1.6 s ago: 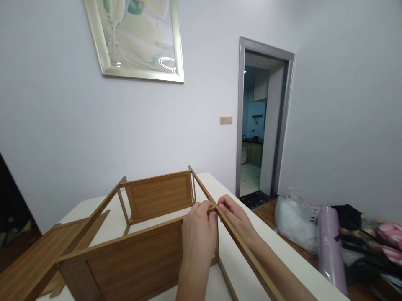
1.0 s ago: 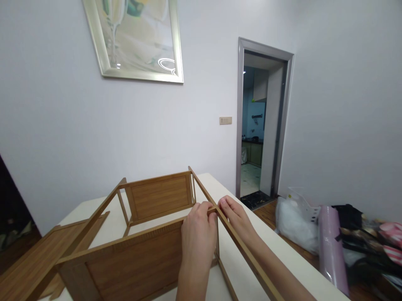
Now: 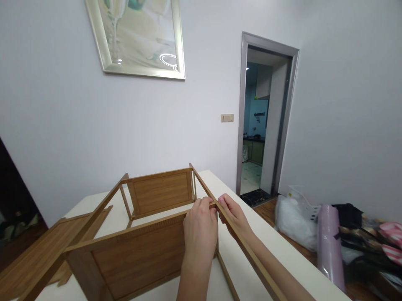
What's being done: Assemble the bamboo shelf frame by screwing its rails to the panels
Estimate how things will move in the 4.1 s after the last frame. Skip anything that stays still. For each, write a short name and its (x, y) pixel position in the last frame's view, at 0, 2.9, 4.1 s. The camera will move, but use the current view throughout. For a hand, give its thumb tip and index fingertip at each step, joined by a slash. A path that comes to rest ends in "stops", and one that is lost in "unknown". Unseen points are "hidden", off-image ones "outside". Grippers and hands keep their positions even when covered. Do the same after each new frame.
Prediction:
bamboo shelf frame: (151, 254) (154, 262) (152, 257)
left hand: (211, 208)/(215, 206) outside outside
right hand: (219, 197)/(222, 209) outside unknown

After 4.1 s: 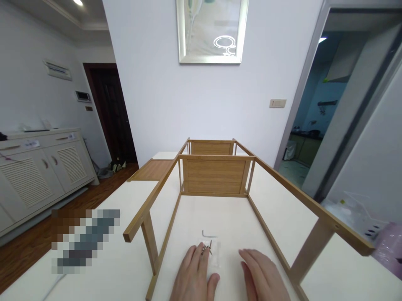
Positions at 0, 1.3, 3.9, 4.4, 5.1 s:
bamboo shelf frame: (215, 176) (215, 176) hidden hidden (229, 177)

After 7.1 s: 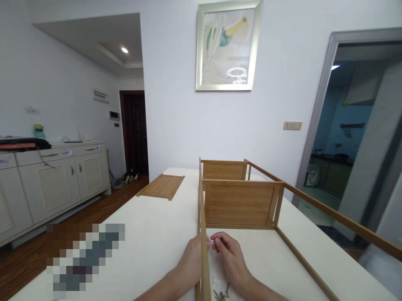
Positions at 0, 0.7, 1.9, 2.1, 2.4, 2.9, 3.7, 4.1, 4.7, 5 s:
small metal hex key: (210, 242) (203, 226) (194, 178) stops
left hand: (209, 240)/(211, 248) (199, 226)/(200, 235) (188, 177)/(190, 178) (187, 177)/(190, 178) (189, 177)/(191, 179) stops
right hand: (214, 236)/(210, 241) (210, 229)/(210, 234) (206, 183)/(201, 178) stops

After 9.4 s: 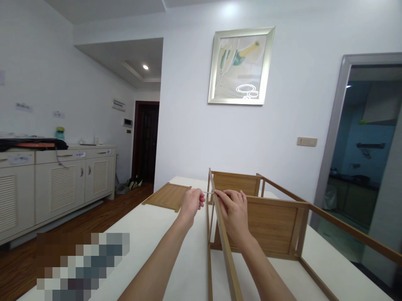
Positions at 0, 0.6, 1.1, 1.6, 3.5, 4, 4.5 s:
bamboo shelf frame: (258, 227) (258, 228) (259, 227) (259, 227) hidden hidden (232, 219)
small metal hex key: (207, 192) (207, 193) (204, 191) (227, 272) outside outside outside
left hand: (203, 192)/(203, 196) (204, 189)/(205, 190) (198, 190)/(202, 188) (221, 262)/(220, 272) unknown
right hand: (221, 197)/(215, 192) (221, 197)/(215, 192) (228, 204)/(222, 192) (240, 282)/(234, 270) outside unknown

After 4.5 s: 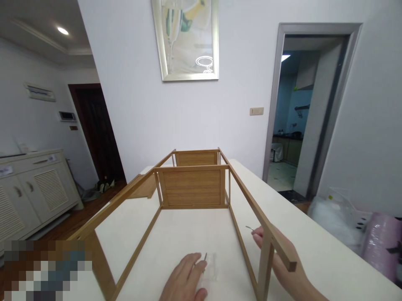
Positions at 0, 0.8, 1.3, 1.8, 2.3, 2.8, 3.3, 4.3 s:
bamboo shelf frame: (192, 187) (192, 187) (192, 187) (191, 189) (187, 194) stops
small metal hex key: (249, 228) (230, 206) (239, 196) (236, 201) (232, 205) (234, 178) (230, 170) (231, 172)
left hand: (199, 281)/(211, 260) (223, 209)/(227, 204) (226, 188)/(230, 186) (231, 170)/(229, 163) (227, 174)/(227, 167) (226, 175)/(222, 174) stops
right hand: (255, 235)/(255, 240) (233, 200)/(230, 200) (245, 194)/(242, 196) (239, 197)/(236, 202) (236, 200)/(234, 205) (240, 173)/(239, 175) (236, 162)/(237, 162) (239, 166)/(239, 168)

